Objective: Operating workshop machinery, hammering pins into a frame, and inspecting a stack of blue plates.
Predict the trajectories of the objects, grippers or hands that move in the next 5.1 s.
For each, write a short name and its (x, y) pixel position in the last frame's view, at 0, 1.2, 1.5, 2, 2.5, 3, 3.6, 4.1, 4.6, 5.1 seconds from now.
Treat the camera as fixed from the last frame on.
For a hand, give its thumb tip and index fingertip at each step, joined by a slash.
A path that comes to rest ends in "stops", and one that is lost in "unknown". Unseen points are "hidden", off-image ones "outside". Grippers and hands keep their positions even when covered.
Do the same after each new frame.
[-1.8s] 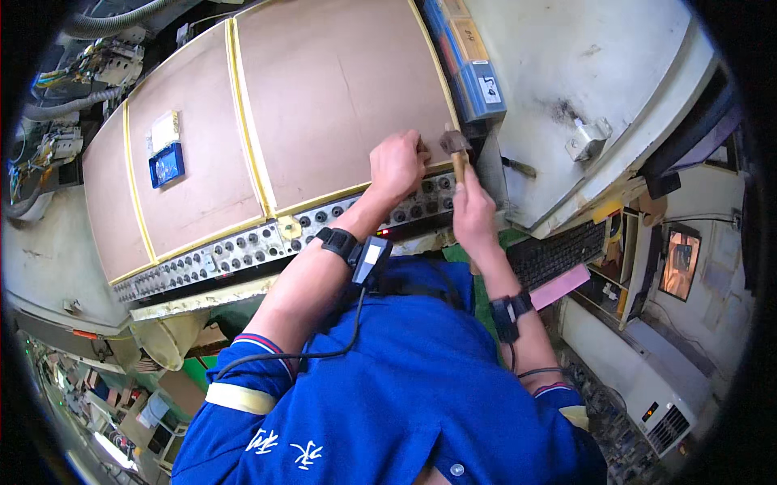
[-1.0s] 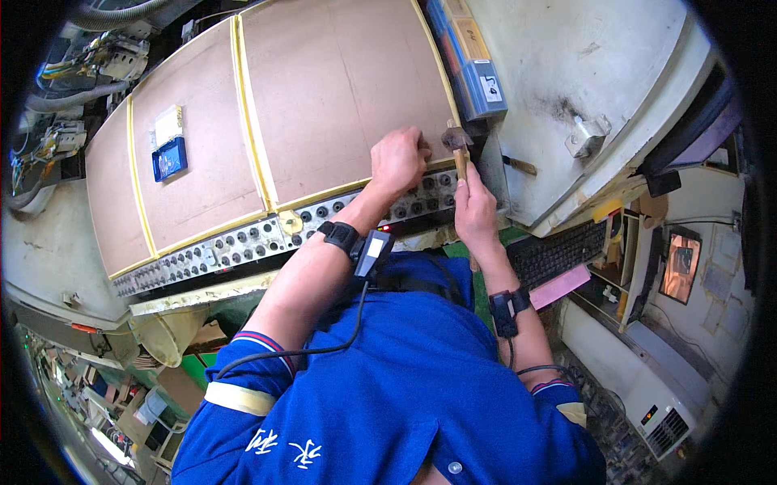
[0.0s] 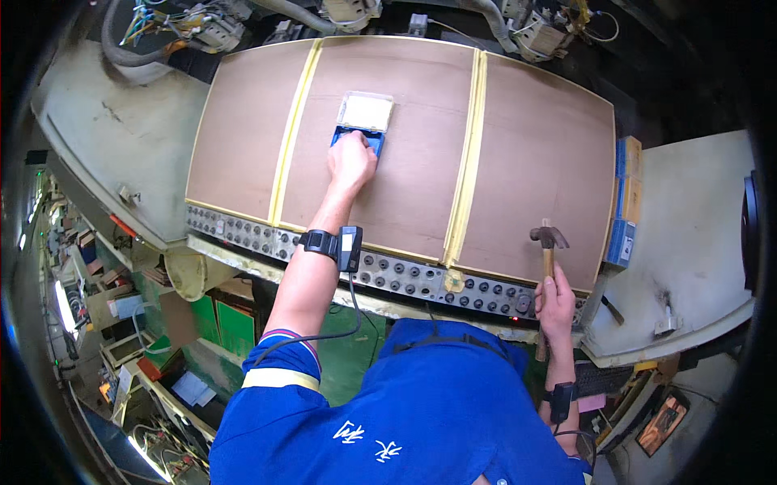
claw hammer with wooden handle: (549, 264) (592, 206) (596, 201) (614, 166) (616, 126) (614, 124) (613, 121) (620, 122) (611, 119) (578, 230)
left hand: (367, 148)/(364, 148) (591, 102)/(591, 102) (591, 103)/(589, 101) (596, 108)/(597, 106) (596, 110)/(594, 107) (595, 115)/(595, 110) unknown
right hand: (547, 279)/(550, 259) (575, 223)/(580, 208) (578, 220)/(578, 212) (602, 180)/(600, 175) (617, 135)/(615, 128) (616, 133)/(617, 125) (614, 131)/(615, 121) (617, 128)/(619, 121) (609, 131)/(611, 124) (573, 248)/(575, 223)

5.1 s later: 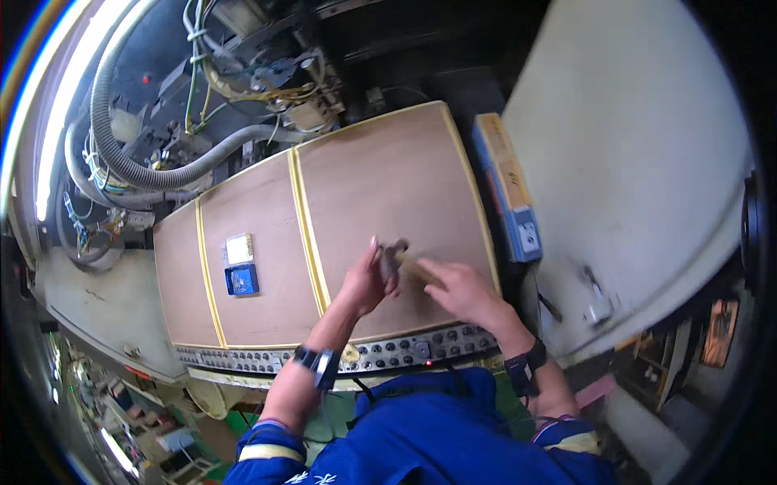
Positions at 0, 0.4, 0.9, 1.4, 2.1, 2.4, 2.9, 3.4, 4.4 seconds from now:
claw hammer with wooden handle: (419, 269) (412, 380) (536, 401) (603, 417) (581, 303) stops
small blue pin box with clear lid: (242, 272) (242, 272) (242, 272) (242, 272) (242, 272) (242, 272) (256, 263) (233, 292) hidden
left hand: (372, 239)/(400, 251) (346, 380)/(380, 338) (495, 439)/(515, 380) (599, 429)/(611, 399) (540, 346)/(537, 331) (277, 258)/(276, 253) (237, 246)/(235, 229) (246, 301)/(241, 277) (28, 238)/(22, 231)
right hand: (427, 286)/(422, 259) (447, 382)/(427, 359) (534, 386)/(550, 353) (567, 368)/(578, 349) (589, 330)/(586, 330) (553, 359)/(555, 362) (354, 416)/(363, 411) (313, 396)/(324, 389) (337, 413)/(347, 406)

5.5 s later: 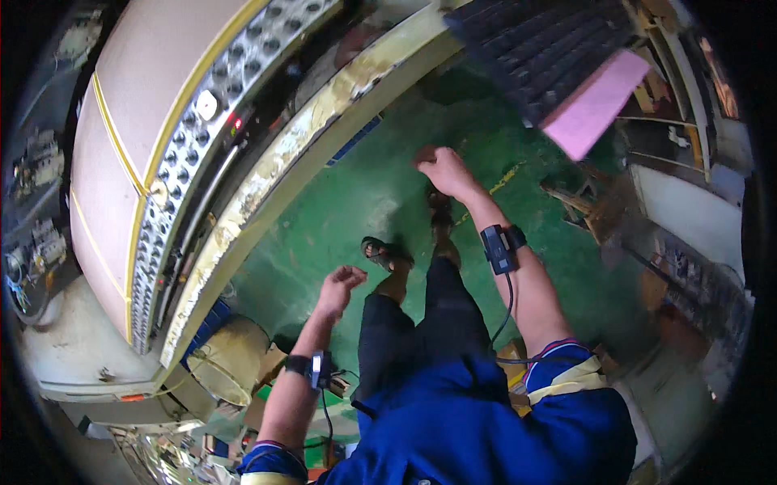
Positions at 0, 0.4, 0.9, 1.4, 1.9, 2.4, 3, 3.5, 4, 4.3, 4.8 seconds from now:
stack of blue plates: (354, 141) (354, 141) (329, 128) (321, 140) (331, 155) (349, 179) (359, 179) stops
left hand: (360, 276)/(362, 273) (331, 206)/(333, 201) (288, 147)/(276, 142) (255, 156)/(256, 141) (288, 179)/(297, 176) (317, 208)/(325, 203) (358, 216)/(340, 196) (357, 213)/(338, 196) (359, 215)/(343, 199) (361, 214)/(344, 198) (359, 213)/(338, 193)
right hand: (411, 164)/(419, 160) (371, 122)/(375, 112) (349, 103)/(363, 89) (329, 103)/(339, 84) (355, 104)/(359, 96) (377, 128)/(379, 128) (374, 143)/(372, 132) (376, 147)/(372, 133) (380, 151)/(374, 136) stops

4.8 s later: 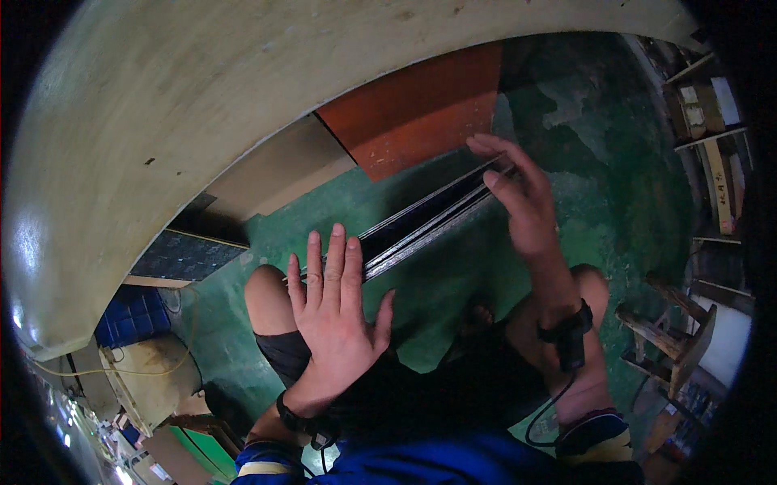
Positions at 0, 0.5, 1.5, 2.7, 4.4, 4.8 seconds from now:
left hand: (380, 297)/(351, 237) (378, 297)/(350, 240) (383, 300)/(359, 253) (387, 301)/(364, 246) (385, 298)/(365, 254) (383, 293)/(354, 241)

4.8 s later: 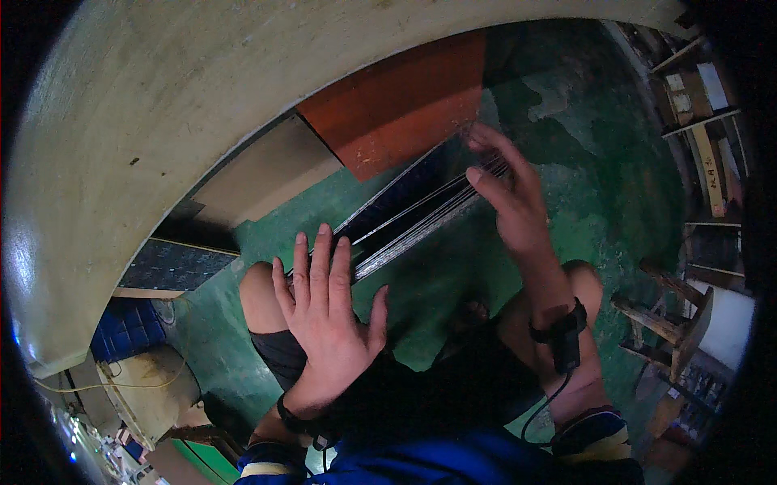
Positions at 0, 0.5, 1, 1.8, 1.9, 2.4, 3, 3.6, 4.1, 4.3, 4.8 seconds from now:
stack of blue plates: (415, 229) (406, 231) (397, 233) (408, 212) (408, 212) (408, 213) (410, 215) (411, 214) (409, 210) stops
thin batch of blue plates: (395, 192) (386, 188) (351, 134) (340, 136) stops
left hand: (375, 291)/(343, 239) (334, 258)/(304, 203) (260, 134)/(256, 119) (383, 302)/(362, 236) (383, 301)/(361, 236) (378, 294)/(359, 231) (381, 295)/(364, 235) (380, 292)/(363, 233) (376, 286)/(359, 228) (376, 285)/(357, 226) (379, 284)/(355, 221)
right hand: (469, 174)/(476, 134) (462, 170)/(476, 163) (454, 160)/(475, 150) (459, 155)/(463, 131) (459, 155)/(463, 131) (461, 159)/(465, 133) stops

